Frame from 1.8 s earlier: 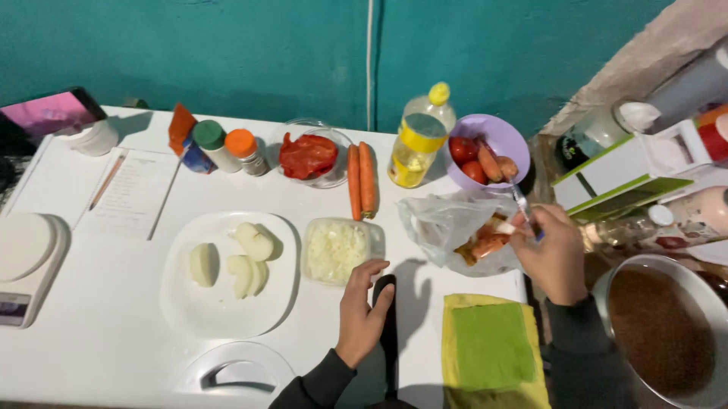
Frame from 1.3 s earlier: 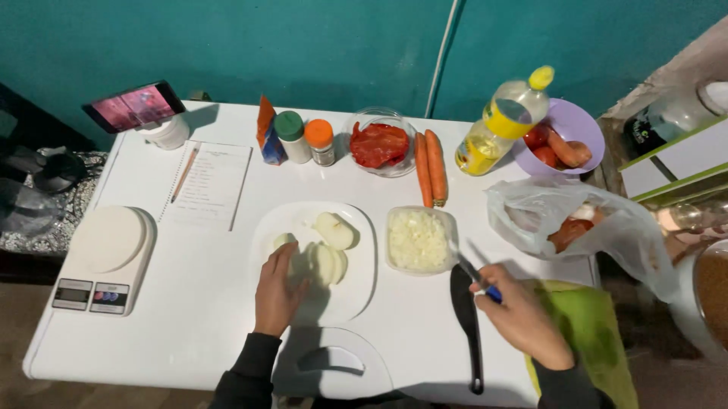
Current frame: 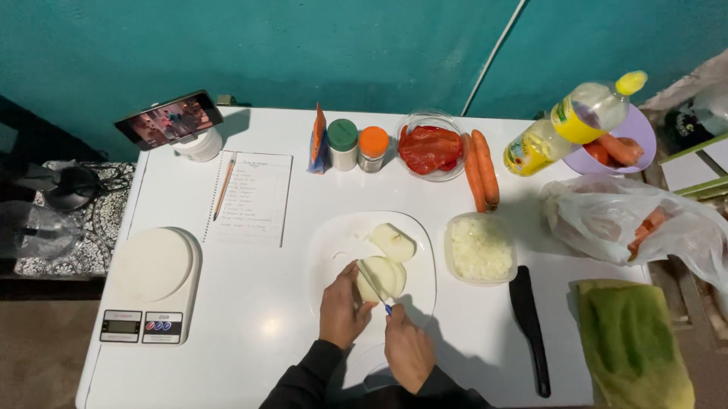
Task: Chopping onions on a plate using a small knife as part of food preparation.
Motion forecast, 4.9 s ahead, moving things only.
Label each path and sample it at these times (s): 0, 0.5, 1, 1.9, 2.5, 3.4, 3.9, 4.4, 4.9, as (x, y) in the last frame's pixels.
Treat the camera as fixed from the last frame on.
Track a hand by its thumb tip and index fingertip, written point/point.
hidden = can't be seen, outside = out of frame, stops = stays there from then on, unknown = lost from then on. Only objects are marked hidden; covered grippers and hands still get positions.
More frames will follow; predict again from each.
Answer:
peeled onion half in slices: (371, 281) (371, 279) (372, 275) (372, 275) (372, 269) stops
right hand: (386, 319)/(396, 318) (388, 323)/(396, 318) (386, 316)/(392, 303) (388, 321)/(397, 314) (385, 309)/(391, 303) (389, 327)/(397, 305) (389, 321)/(396, 308) (386, 307)/(392, 300) (390, 322)/(397, 307)

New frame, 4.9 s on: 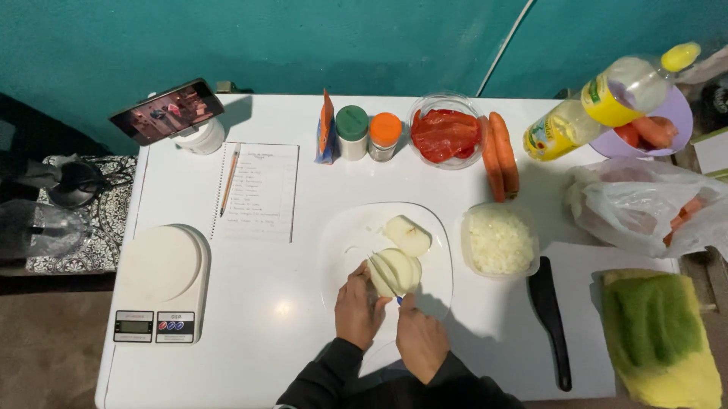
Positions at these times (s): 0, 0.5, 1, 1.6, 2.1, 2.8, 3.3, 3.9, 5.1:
small blue-handled knife: (389, 285) (387, 284) (384, 281) (390, 288) (396, 295) (413, 312) (383, 286) (380, 281) (387, 286)
left hand: (390, 297)/(367, 270) (391, 295)/(366, 271) (392, 295)/(366, 270) (394, 299)/(384, 263) (392, 300)/(381, 260) (389, 302)/(376, 258) (389, 299)/(364, 267) (386, 295)/(364, 266) (391, 295)/(366, 273)
right hand: (406, 320)/(412, 303) (404, 317)/(410, 299) (397, 310)/(403, 297) (402, 314)/(406, 308) (414, 329)/(417, 320) (440, 349)/(448, 321) (399, 316)/(405, 302) (389, 301)/(398, 301) (405, 317)/(410, 303)

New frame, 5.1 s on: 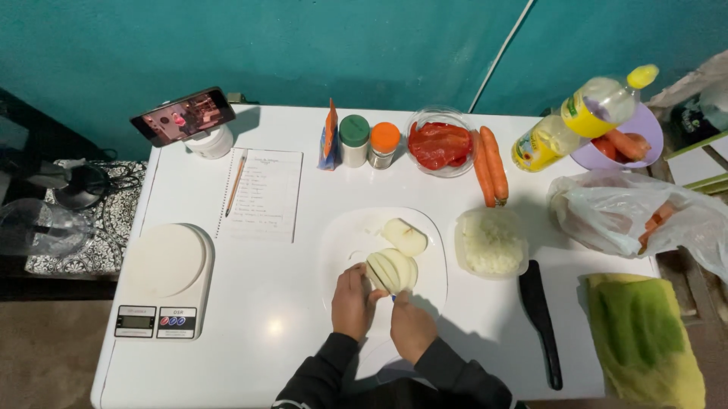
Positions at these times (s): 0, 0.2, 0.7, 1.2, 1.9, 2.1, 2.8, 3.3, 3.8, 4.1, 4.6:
small blue-handled knife: (383, 284) (390, 291) (391, 296) (404, 307) (420, 328) (446, 305) (421, 249) (399, 266) (446, 279) (439, 279) (407, 280)
left hand: (388, 291)/(363, 270) (386, 290)/(362, 265) (385, 288)/(360, 264) (384, 287)/(361, 261) (376, 287)/(363, 259) (371, 277)/(357, 262) (376, 282)/(397, 239) (376, 289)/(389, 256) (386, 295)/(383, 256) (386, 301)/(390, 260) (387, 295)/(383, 252)
right hand: (401, 314)/(405, 301) (407, 322)/(411, 311) (406, 322)/(413, 305) (423, 341)/(432, 318) (439, 354)/(445, 349) (455, 331)/(463, 327) (392, 292)/(421, 264) (386, 293)/(405, 269) (454, 263)/(449, 282) (440, 270)/(436, 285) (414, 317)/(414, 285)

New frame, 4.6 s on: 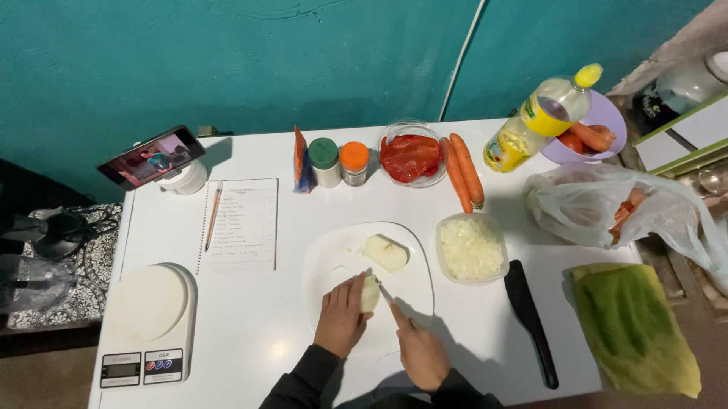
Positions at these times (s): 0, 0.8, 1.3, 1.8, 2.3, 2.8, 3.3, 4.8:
small blue-handled knife: (389, 298) (396, 306) (386, 299) (381, 295) (388, 306) (373, 296) (377, 300) (374, 303)
left hand: (370, 316)/(361, 272) (371, 314)/(361, 276) (376, 310)/(359, 279) (375, 309)/(358, 280) (374, 309)/(356, 278) (375, 309)/(355, 279) (374, 311)/(356, 280) (367, 314)/(349, 281)
right hand: (399, 335)/(396, 302) (406, 331)/(403, 295) (402, 331)/(396, 305) (396, 329)/(388, 301) (411, 339)/(395, 310) (393, 331)/(383, 301) (400, 336)/(388, 306) (382, 326)/(394, 321)

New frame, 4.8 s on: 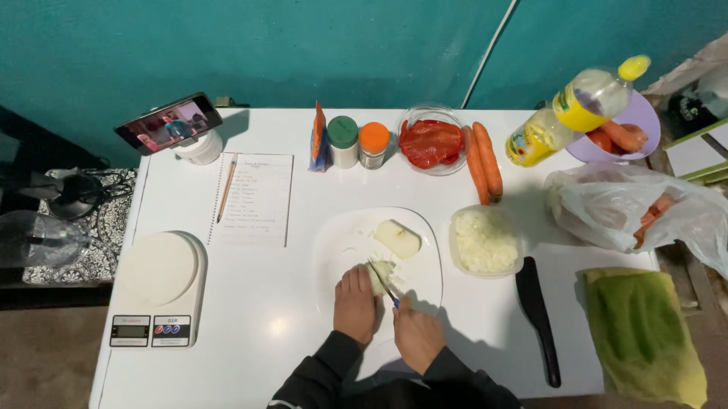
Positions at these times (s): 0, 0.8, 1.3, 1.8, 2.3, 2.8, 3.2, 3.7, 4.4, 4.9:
right hand: (393, 312)/(405, 308) (406, 321)/(414, 306) (395, 321)/(405, 311) (389, 308)/(398, 303) (392, 316)/(401, 304) (409, 330)/(419, 314) (393, 322)/(401, 316) (396, 322)/(404, 312) (398, 323)/(404, 305) (397, 334)/(407, 315)

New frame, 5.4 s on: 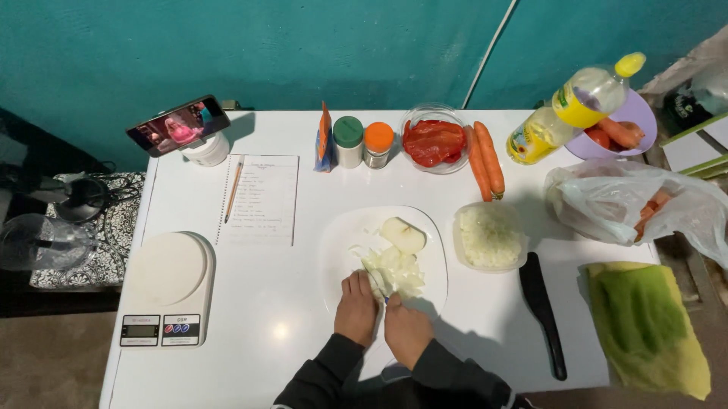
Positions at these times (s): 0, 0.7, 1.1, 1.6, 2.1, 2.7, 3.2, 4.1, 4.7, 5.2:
small blue-handled knife: (381, 291) (382, 296) (388, 302) (404, 303) (381, 300) (370, 286) (376, 294) (374, 282) (369, 261) (386, 291)
right hand: (393, 315)/(397, 302) (394, 320)/(399, 310) (403, 329)/(408, 310) (414, 331)/(427, 325) (399, 334)/(405, 316) (384, 317)/(390, 303) (388, 323)/(393, 309) (389, 307)/(395, 292) (382, 292)/(388, 277) (398, 316)/(405, 312)

